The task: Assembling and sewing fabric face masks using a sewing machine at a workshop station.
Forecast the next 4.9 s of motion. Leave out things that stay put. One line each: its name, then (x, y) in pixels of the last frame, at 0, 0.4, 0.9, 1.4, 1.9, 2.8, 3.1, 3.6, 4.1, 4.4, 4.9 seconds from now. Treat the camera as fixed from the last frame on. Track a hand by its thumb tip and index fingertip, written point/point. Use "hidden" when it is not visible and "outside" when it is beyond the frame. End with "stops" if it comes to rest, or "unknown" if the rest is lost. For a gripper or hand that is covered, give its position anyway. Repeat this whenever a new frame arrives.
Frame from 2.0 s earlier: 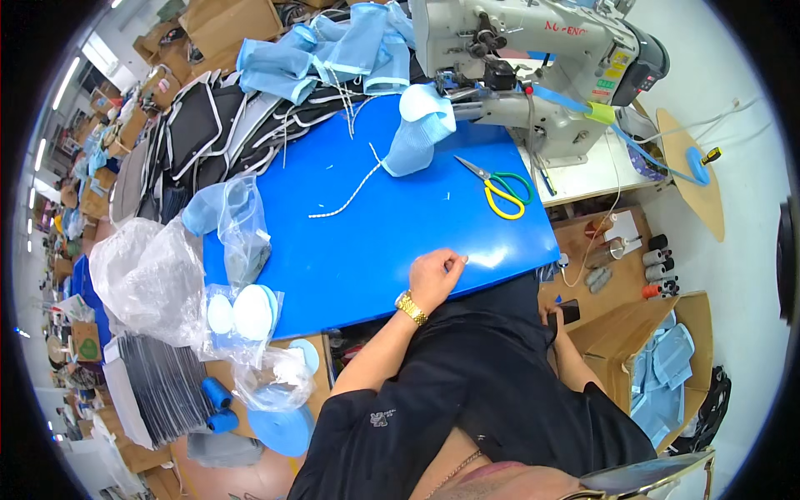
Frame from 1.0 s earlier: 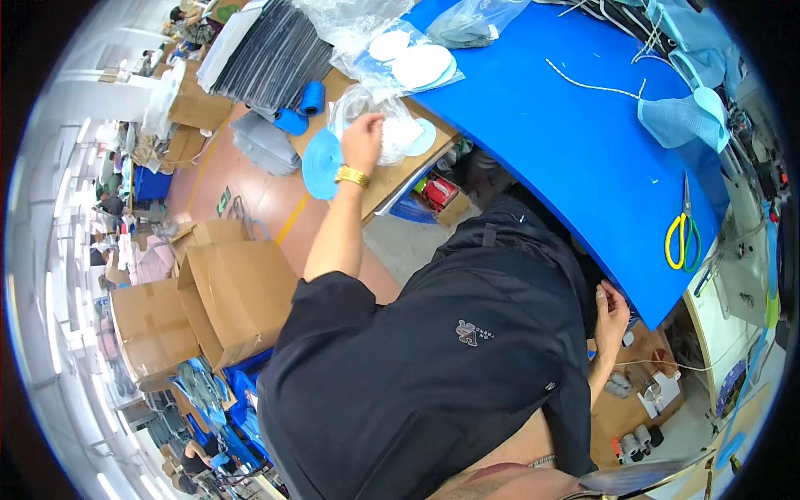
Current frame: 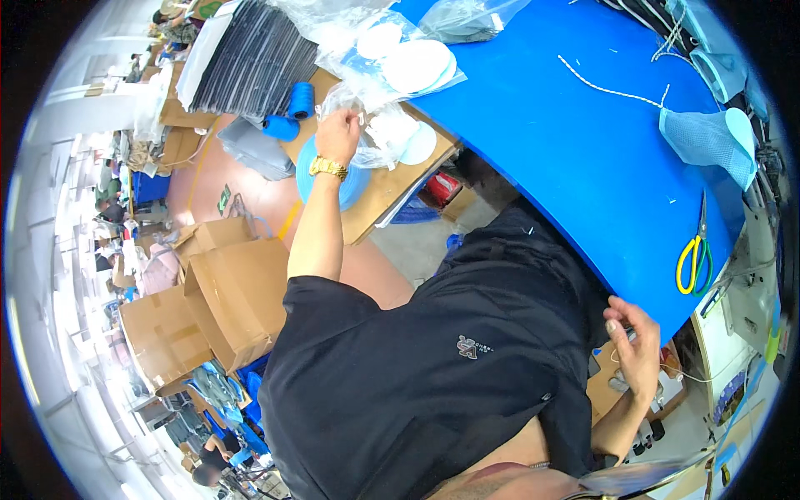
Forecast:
light blue mesh fabric piece with drawstring: (712, 140) (712, 140) (712, 140) (712, 140) (712, 140) (712, 140) (712, 140) (712, 140) (703, 151) stops
small white label: (361, 119) (514, 136) (614, 235) (603, 254) (626, 243) (671, 262) (666, 244) (707, 193) (737, 159) (729, 153) (725, 157)
left hand: (357, 120)/(354, 120) (491, 136)/(496, 133) (599, 221)/(606, 218) (594, 255)/(588, 250) (618, 228)/(617, 234) (664, 257)/(662, 253) (659, 246)/(655, 239) (700, 187)/(695, 178) (734, 155)/(726, 145) (728, 150)/(718, 141) (721, 149)/(712, 143)
right hand: (609, 323)/(611, 302) (583, 245)/(591, 202) (617, 246)/(614, 236) (626, 270)/(610, 258) (639, 255)/(634, 248) (679, 280)/(682, 265) (668, 252)/(668, 252) (707, 221)/(698, 212) (720, 155)/(705, 159) (720, 159)/(706, 166) (722, 163)/(707, 168)

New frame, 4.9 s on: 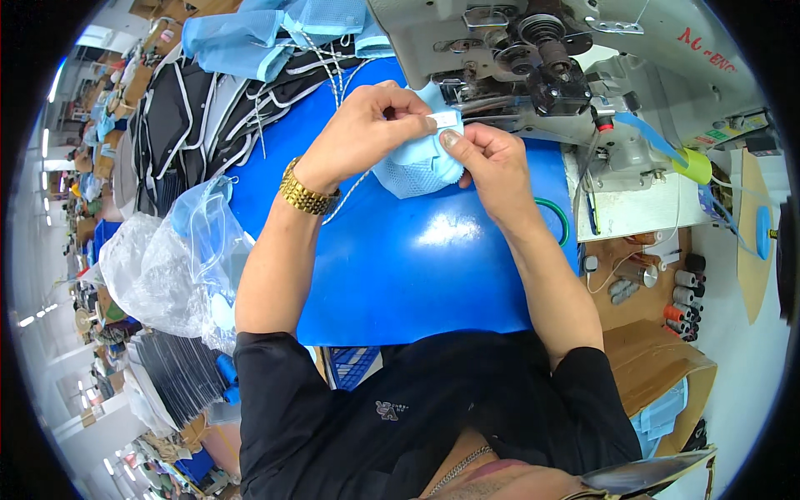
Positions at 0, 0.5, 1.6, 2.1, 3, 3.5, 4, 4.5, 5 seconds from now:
light blue mesh fabric piece with drawstring: (420, 162) (419, 164) (423, 162) (423, 160) (425, 129) (426, 125) (437, 130) (430, 161) (433, 160)
small white label: (444, 120) (447, 121) (449, 118) (450, 114) (430, 102) (424, 97) stops
left hand: (428, 128)/(423, 127) (430, 123)/(429, 127) (436, 112)/(438, 125) (437, 109)/(439, 121) (405, 165)/(410, 142) (424, 209)/(430, 204) (453, 157)/(453, 127) (423, 146)/(444, 120) (423, 135)/(445, 117)
right hand: (443, 138)/(442, 158) (443, 138)/(440, 154) (448, 130)/(442, 148) (451, 122)/(447, 142) (453, 140)/(450, 143) (450, 166)/(457, 167) (450, 185)/(444, 157) (440, 170)/(434, 154) unknown

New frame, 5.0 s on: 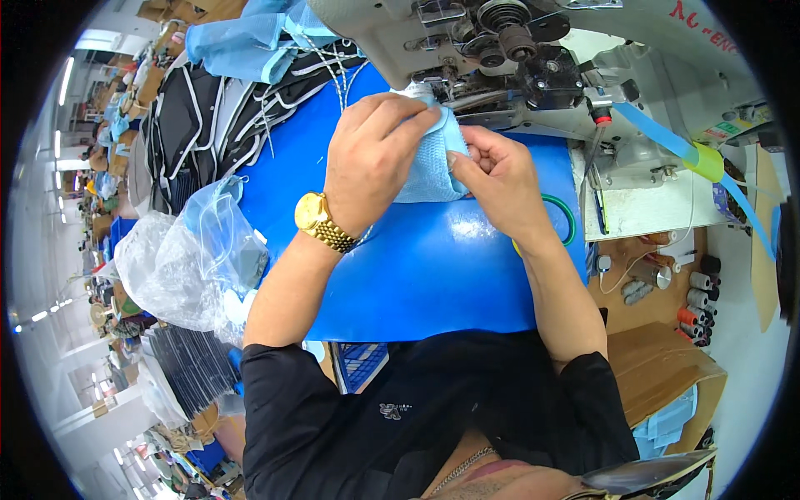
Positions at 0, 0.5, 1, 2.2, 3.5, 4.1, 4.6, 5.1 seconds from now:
light blue mesh fabric piece with drawstring: (434, 156) (433, 153) (439, 146) (434, 129) (429, 107) (420, 125) (430, 146) (423, 125)
left hand: (420, 132)/(440, 113) (419, 131)/(441, 112) (423, 136)/(439, 114) (418, 139)/(438, 117) (417, 133)/(436, 114) (401, 128)/(412, 113) (406, 148)/(419, 133) (415, 137)/(435, 117)

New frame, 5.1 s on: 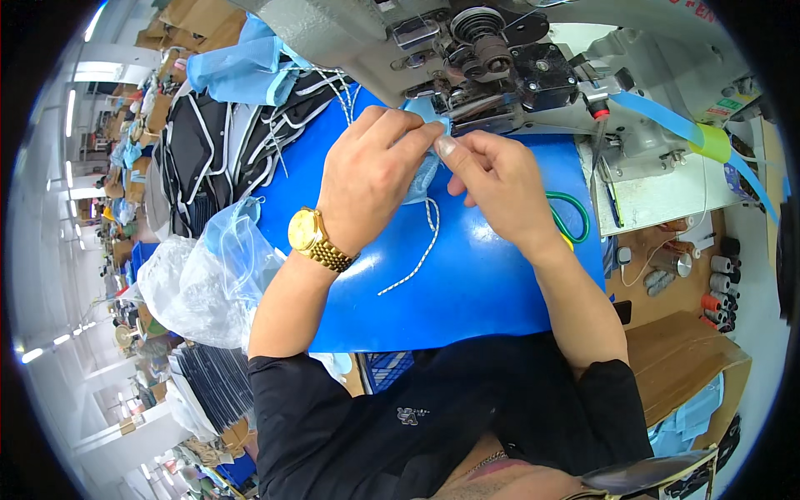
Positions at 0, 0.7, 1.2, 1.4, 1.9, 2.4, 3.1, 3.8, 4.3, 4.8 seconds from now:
light blue mesh fabric piece with drawstring: (425, 137) (439, 159) (444, 153) (436, 154) (442, 166) (436, 173) (443, 163) (439, 155) (442, 140) (428, 118)
left hand: (419, 150)/(436, 129) (415, 158)/(436, 135) (424, 145)/(435, 122) (419, 141)/(427, 123) (421, 157)/(431, 139) (420, 151)/(434, 133) (424, 145)/(439, 124) (422, 146)/(438, 125) (426, 143)/(439, 126) (435, 144)/(441, 129)
right hand: (436, 153)/(448, 164) (460, 157)/(455, 160) (463, 152)/(460, 147) (455, 165)/(458, 152) (466, 174)/(470, 175) (453, 157)/(442, 147) (454, 145)/(447, 145) (451, 145)/(456, 151) (456, 146)/(473, 154) (455, 145)/(471, 151)

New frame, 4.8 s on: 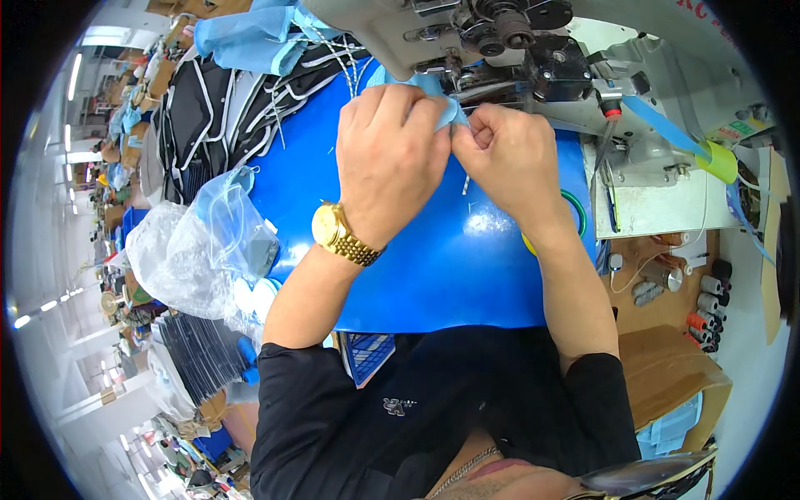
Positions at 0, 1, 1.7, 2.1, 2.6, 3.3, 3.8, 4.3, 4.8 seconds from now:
light blue mesh fabric piece with drawstring: (435, 100) (419, 107) (421, 101) (418, 100) (415, 96) (415, 103) (412, 102) (415, 91) (413, 90)
left hand: (439, 126)/(447, 112) (421, 161)/(421, 154) (439, 129)/(432, 115) (442, 135)/(446, 123) (443, 133)/(440, 118) (421, 155)/(435, 141) (422, 156)/(434, 142) (431, 141)/(443, 115) (441, 137)/(450, 121)
right hand: (459, 130)/(475, 138) (456, 132)/(467, 143) (451, 135)/(445, 150) (455, 134)/(448, 144) (464, 125)/(453, 134) (461, 124)/(452, 134) (459, 115)/(452, 131) (462, 126)/(451, 125) (457, 133)/(450, 121)

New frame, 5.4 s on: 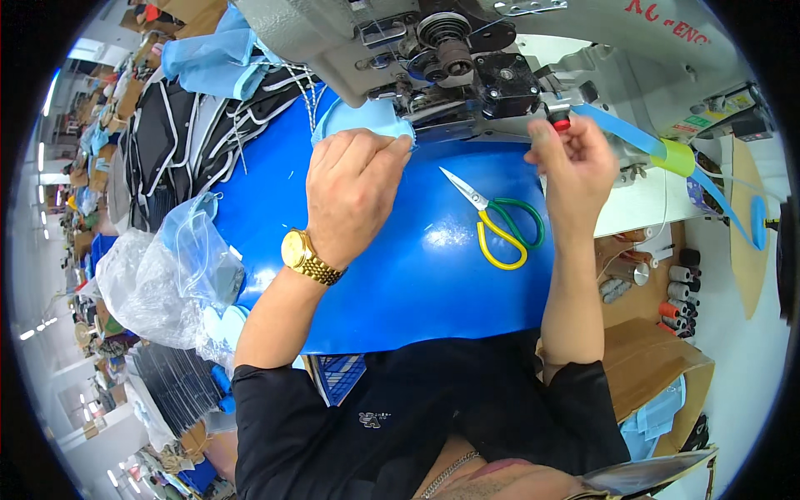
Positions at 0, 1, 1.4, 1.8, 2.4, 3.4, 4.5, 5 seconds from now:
light blue mesh fabric piece with drawstring: (365, 122) (380, 131) (380, 127) (379, 126) (367, 109) (365, 112) stops
left hand: (399, 160)/(406, 142) (388, 153)/(391, 142) (383, 153)/(388, 142) (385, 156)/(393, 135) (392, 158)/(405, 134) (401, 155)/(408, 135) (400, 148)/(405, 134) (402, 143)/(407, 135)
right hand: (526, 128)/(536, 130) (395, 171)/(410, 169) (545, 122)/(540, 122) (415, 187)/(414, 149) (406, 179)/(404, 137) (404, 182)/(396, 135) (417, 170)/(400, 133) (520, 208)/(507, 177)

